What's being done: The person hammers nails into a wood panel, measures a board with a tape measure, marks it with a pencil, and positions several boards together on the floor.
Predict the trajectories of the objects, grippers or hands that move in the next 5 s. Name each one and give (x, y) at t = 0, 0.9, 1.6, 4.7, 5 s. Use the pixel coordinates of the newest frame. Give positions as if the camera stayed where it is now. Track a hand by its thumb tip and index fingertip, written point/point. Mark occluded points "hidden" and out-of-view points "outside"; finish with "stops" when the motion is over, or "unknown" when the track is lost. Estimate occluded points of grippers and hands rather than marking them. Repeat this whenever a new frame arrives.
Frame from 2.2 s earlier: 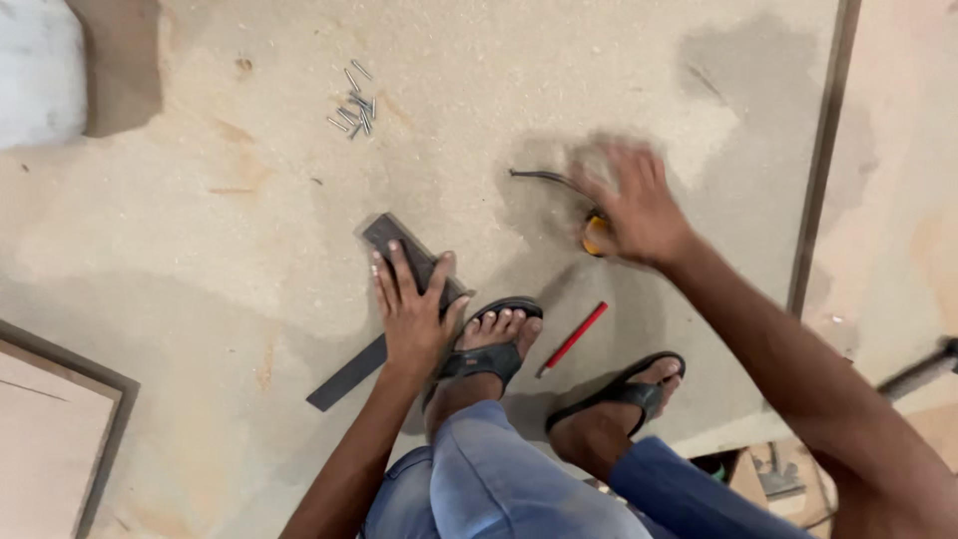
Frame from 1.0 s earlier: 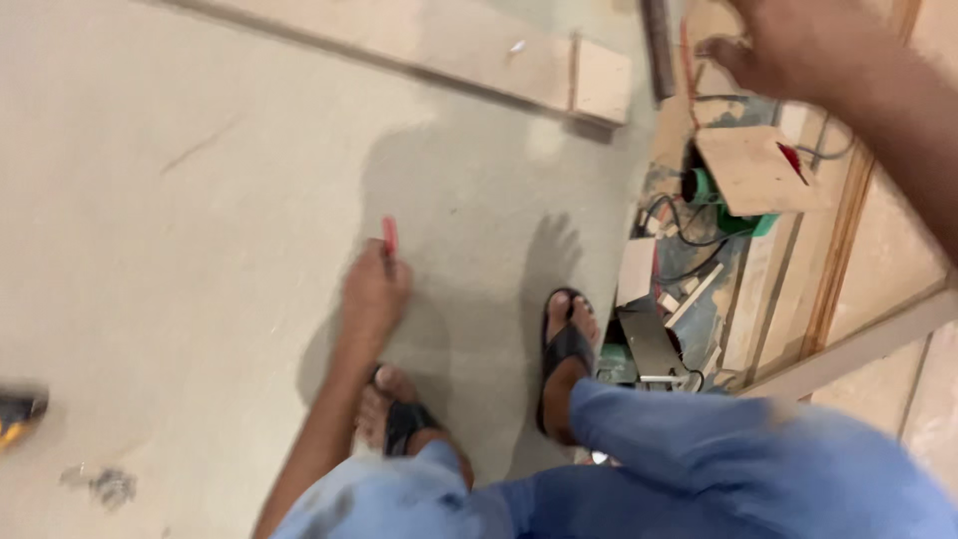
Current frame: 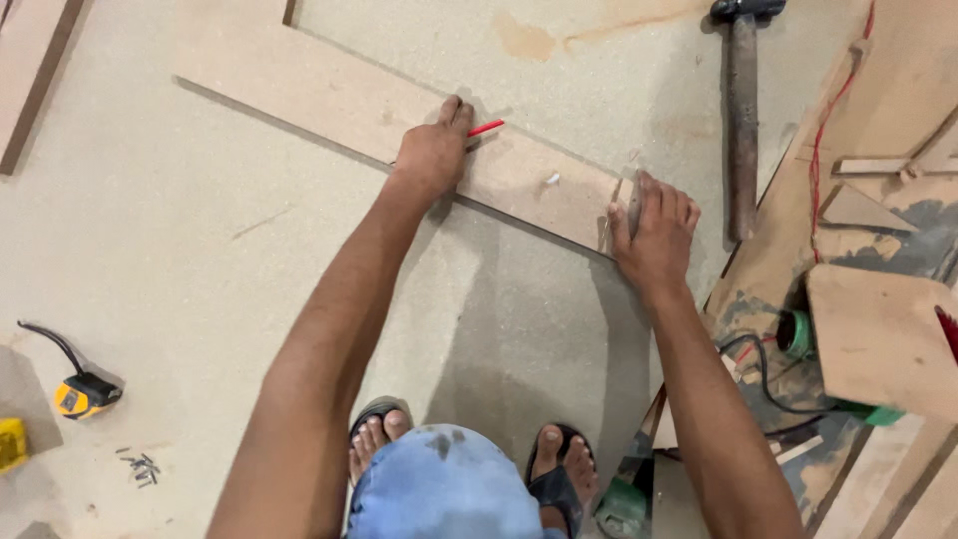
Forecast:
red carpenter pencil: (479, 130) (456, 163) (465, 173) hidden (386, 212)
L-shaped wood panel with end block: (382, 117) (378, 136) (388, 150) (565, 178) (549, 180)
left hand: (451, 144)/(461, 106) (431, 182)/(445, 131) (432, 183)/(445, 134) unknown
right hand: (609, 208)/(639, 172) (662, 189)/(675, 161) (623, 219)/(640, 179) (699, 209)/(705, 188) (615, 229)/(670, 190)

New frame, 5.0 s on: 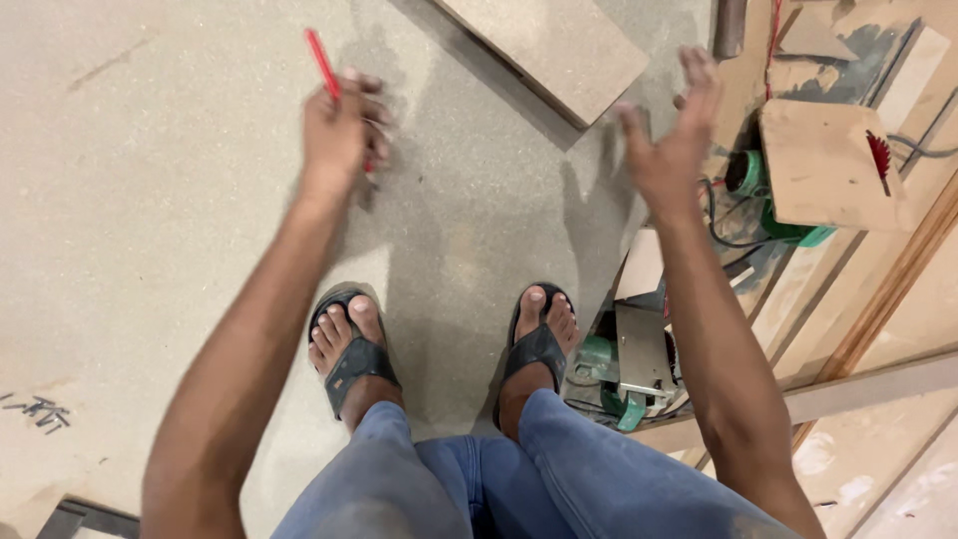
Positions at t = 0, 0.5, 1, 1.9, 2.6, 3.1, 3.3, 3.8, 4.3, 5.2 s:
red carpenter pencil: (335, 93) (411, 106) (369, 109) (363, 113) (433, 165) (445, 204) stops
L-shaped wood panel with end block: (539, 45) outside outside outside outside (573, 52) (586, 55) (586, 54) (582, 57) (542, 51)
left hand: (352, 70)/(382, 91) (425, 109)/(442, 112) (393, 113)/(412, 120) (378, 113)/(388, 122) (441, 126)/(414, 143) (479, 78)/(511, 26) (478, 77)/(509, 31) (464, 76)/(501, 25) (472, 81)/(512, 23) (462, 93)/(512, 38)
right hand: (617, 110)/(687, 56) (555, 100)/(635, 10) (575, 71)/outside (558, 102)/(626, 34) (549, 145)/(603, 94) (549, 73)/(610, 19) (567, 75)/(632, 29) (591, 89)/(658, 47) (544, 185)/(652, 108) (585, 155)/(649, 112)

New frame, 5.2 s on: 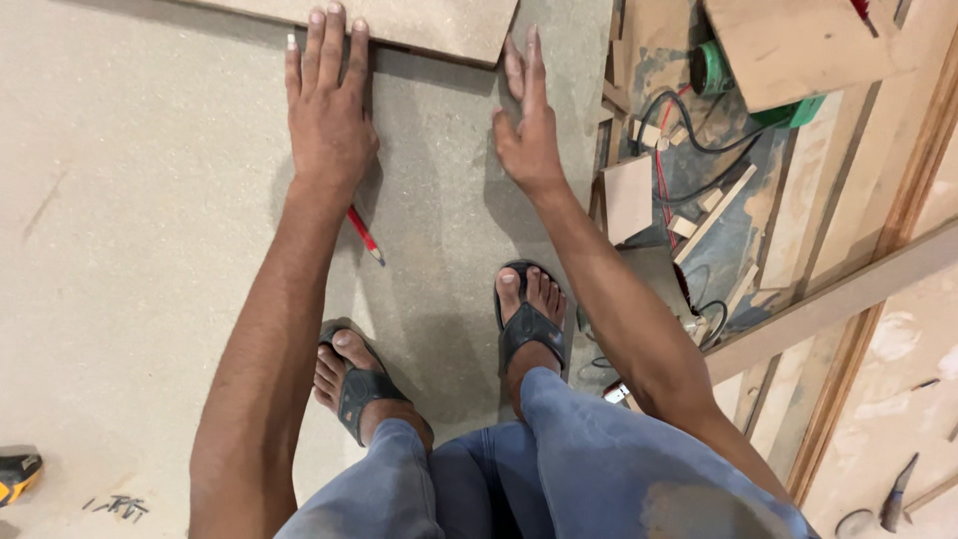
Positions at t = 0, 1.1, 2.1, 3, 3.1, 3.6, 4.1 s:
L-shaped wood panel with end block: (397, 21) (415, 23) outside outside outside (256, 4) (256, 4)
left hand: (347, 101)/(361, 21) (384, 35)/(381, 7) (442, 55)/(439, 28) (490, 65)/(508, 30) (495, 52)/(505, 20) (401, 125)/(375, 123) (258, 134)/(253, 73)
right hand: (503, 106)/(538, 34) (497, 137)/(506, 91) (562, 56)/(574, 17) (553, 31)/outside (558, 26)/outside outside (359, 279)/(310, 183)

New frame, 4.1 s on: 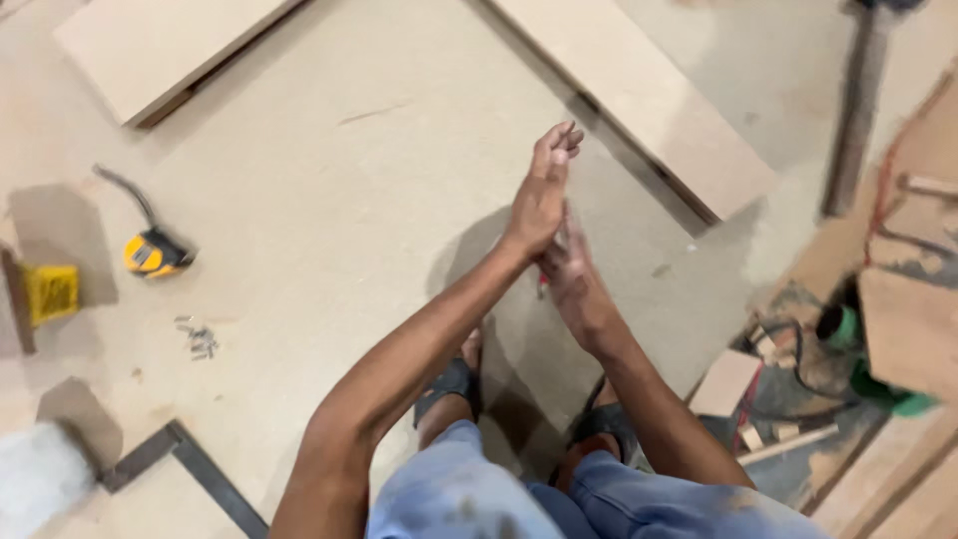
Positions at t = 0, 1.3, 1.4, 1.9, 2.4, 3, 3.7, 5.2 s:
L-shaped wood panel with end block: (621, 82) (621, 82) (621, 82) (621, 82) (621, 82) (621, 82) (574, 23) outside
left hand: (559, 152)/(569, 125) (493, 140)/(496, 121) (487, 145)/(496, 133) (471, 140)/(503, 134) (454, 154)/(464, 146) (437, 160)/(435, 133) (443, 198)/(451, 221) outside
right hand: (578, 267)/(565, 198) (490, 210)/(464, 198) (486, 215)/(464, 196) (497, 212)/(457, 206) (485, 243)/(467, 197) (545, 290)/(507, 243) (683, 48)/(706, 67) unknown

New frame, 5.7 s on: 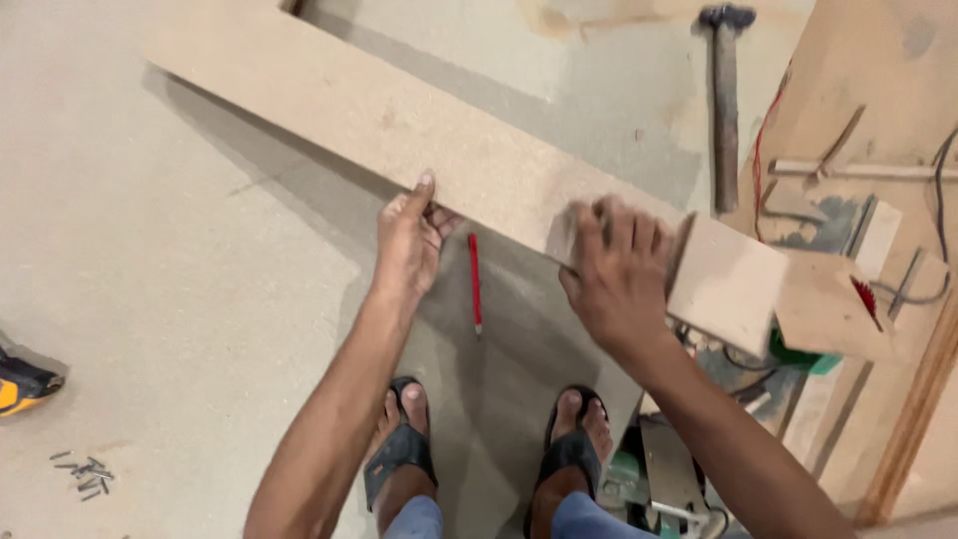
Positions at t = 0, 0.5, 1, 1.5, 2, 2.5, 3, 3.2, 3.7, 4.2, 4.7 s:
L-shaped wood panel with end block: (419, 142) (422, 132) (450, 120) (463, 124) (457, 129) (451, 136) (440, 139) (404, 163) stops
long narrow wood strip: outside outside outside outside outside outside outside outside outside (10, 11) (92, 56)
left hand: (430, 178)/(443, 187) (431, 182)/(442, 193) (425, 178)/(431, 211) (490, 161)/(488, 116) (483, 118)/(471, 71) (462, 138)/(472, 93) (430, 135)/(435, 91) (311, 145)/(284, 105) (276, 189)/(239, 165) (163, 113)/(109, 106) (271, 285)/(201, 294)
right hand: (564, 268)/(579, 209) (559, 232)/(581, 161) (682, 162)/(699, 141) (602, 238)/(637, 196) (647, 212)/(691, 176) (655, 207)/(695, 172) (660, 186)/(702, 143) (592, 120)/(617, 56) (277, 128)/(280, 79) (274, 142)/(287, 99) (322, 91)/(326, 56)

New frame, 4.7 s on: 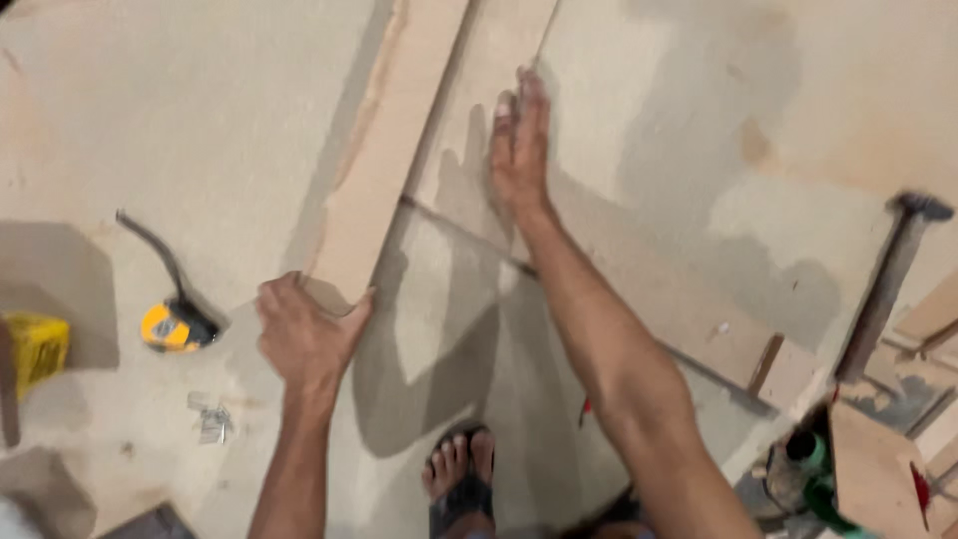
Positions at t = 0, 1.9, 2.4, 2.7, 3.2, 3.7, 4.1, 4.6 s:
long narrow wood strip: (382, 142) hidden hidden hidden (526, 95) (639, 209) (611, 253) (621, 254)
right hand: (505, 110)/(525, 69) (538, 117)/(569, 76) (546, 113)/(575, 75) (561, 97)/(586, 64) (631, 118)/(660, 84) (911, 400)/(907, 389) (811, 406)/(839, 393) (725, 389)/(792, 372)

